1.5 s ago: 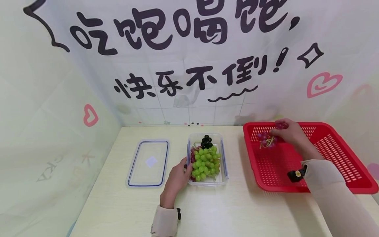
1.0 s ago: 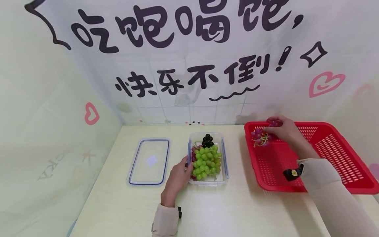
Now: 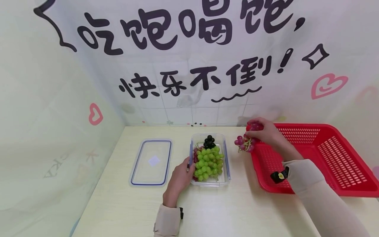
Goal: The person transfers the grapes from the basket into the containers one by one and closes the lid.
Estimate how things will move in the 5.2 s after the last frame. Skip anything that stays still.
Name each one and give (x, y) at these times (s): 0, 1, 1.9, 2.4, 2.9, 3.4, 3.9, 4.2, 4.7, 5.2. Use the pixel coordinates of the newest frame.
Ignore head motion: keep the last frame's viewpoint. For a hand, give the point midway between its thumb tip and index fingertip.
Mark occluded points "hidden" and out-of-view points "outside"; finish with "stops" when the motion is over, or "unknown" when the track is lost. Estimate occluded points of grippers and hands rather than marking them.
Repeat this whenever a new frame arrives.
bunch of red grapes: (248, 139) (235, 146) (221, 159) (220, 164) (220, 165) (219, 165) (218, 165) (216, 165) (214, 161) (212, 160)
right hand: (241, 127) (224, 135) (209, 146) (207, 150) (207, 150) (206, 147) (205, 149) (204, 149) (201, 150) (200, 149)

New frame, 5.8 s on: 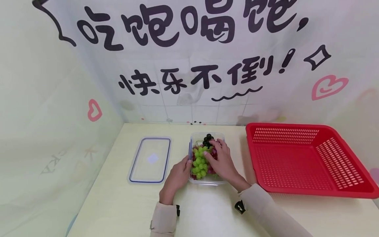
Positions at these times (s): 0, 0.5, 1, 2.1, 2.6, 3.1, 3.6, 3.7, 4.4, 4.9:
bunch of red grapes: (213, 161) (219, 165) (219, 169) (231, 173) stops
left hand: (185, 157) (183, 158) (167, 157) (120, 166) (124, 167) (126, 169) stops
right hand: (201, 147) (206, 145) (209, 143) (227, 134) (227, 135) (221, 132) (210, 133) (207, 134) (175, 141) (161, 151)

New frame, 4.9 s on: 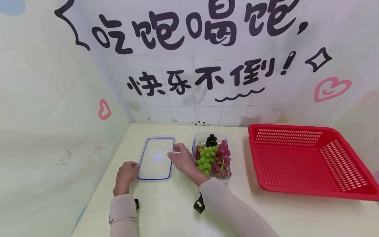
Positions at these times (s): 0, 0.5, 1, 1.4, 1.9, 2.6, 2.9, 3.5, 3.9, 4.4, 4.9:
clear lid with blue rim: (156, 158) (156, 158) (156, 158) (157, 158) (156, 161) (157, 149) (160, 143) (174, 135) (185, 129) (198, 122) (204, 118)
left hand: (132, 166) (133, 165) (134, 164) (135, 163) (134, 165) (134, 153) (137, 147) (150, 140) (162, 135) (174, 129) (180, 126)
right hand: (166, 149) (163, 153) (164, 155) (166, 157) (166, 162) (168, 150) (172, 144) (185, 136) (197, 131) (209, 126) (216, 123)

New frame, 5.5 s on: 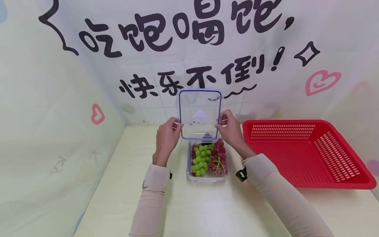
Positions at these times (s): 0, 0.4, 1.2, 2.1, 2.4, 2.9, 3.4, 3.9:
clear lid with blue rim: (200, 115) (204, 115) (205, 116) (206, 120) (206, 123) (206, 125) (206, 128) (206, 136)
left hand: (176, 123) (180, 123) (183, 123) (183, 127) (183, 127) (184, 129) (184, 130) (186, 131)
right hand: (212, 121) (215, 120) (218, 121) (217, 123) (216, 124) (217, 126) (217, 128) (217, 134)

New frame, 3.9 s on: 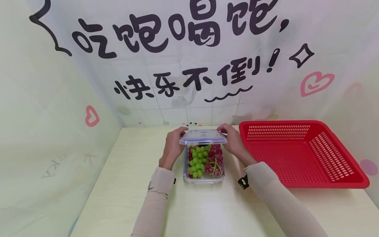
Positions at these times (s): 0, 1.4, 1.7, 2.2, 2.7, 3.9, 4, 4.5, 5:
clear lid with blue rim: (203, 137) (204, 148) (205, 150) (205, 151) (204, 153) stops
left hand: (183, 133) (183, 139) (185, 140) (185, 140) (180, 142) (183, 139) stops
right hand: (214, 135) (213, 140) (214, 143) (215, 145) stops

